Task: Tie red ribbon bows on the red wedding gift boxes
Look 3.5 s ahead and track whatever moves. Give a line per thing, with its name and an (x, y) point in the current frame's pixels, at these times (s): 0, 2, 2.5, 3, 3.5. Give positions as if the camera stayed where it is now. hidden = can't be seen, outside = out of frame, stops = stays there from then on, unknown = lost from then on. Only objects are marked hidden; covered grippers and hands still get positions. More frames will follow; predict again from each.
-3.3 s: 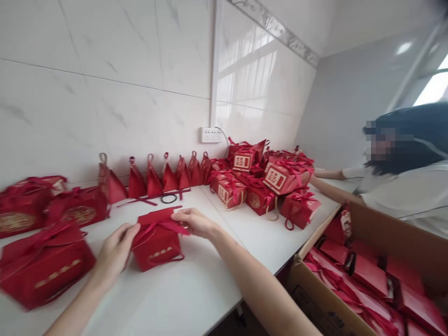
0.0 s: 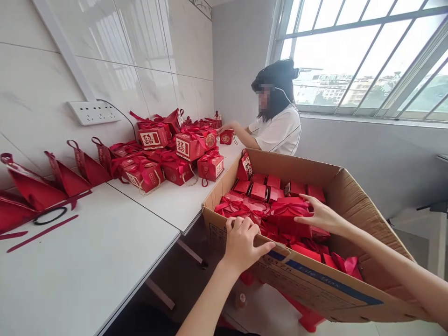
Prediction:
red gift box with ribbon bow and gold lettering: outside outside outside (62, 269) (13, 284)

